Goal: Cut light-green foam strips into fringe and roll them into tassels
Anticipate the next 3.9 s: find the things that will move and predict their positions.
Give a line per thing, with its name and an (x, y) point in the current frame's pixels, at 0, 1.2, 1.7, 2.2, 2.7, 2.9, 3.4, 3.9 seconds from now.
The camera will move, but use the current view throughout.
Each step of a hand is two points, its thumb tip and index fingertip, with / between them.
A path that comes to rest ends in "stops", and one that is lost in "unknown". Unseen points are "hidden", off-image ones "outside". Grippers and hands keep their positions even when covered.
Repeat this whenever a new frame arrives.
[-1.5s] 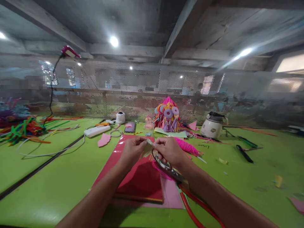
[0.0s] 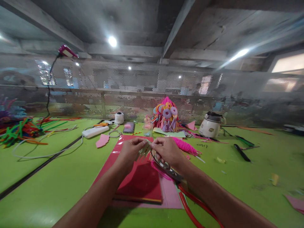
light-green fringed foam strip: (147, 146) (148, 146) (146, 143) (144, 145) (144, 145) (145, 146) (143, 152) (147, 151)
left hand: (151, 141)/(150, 143) (150, 141)/(150, 141) (147, 139)/(147, 140) (147, 139)/(147, 140) (147, 139)/(146, 138) (147, 143)/(147, 141) (149, 146)/(148, 148) (151, 147)/(149, 149)

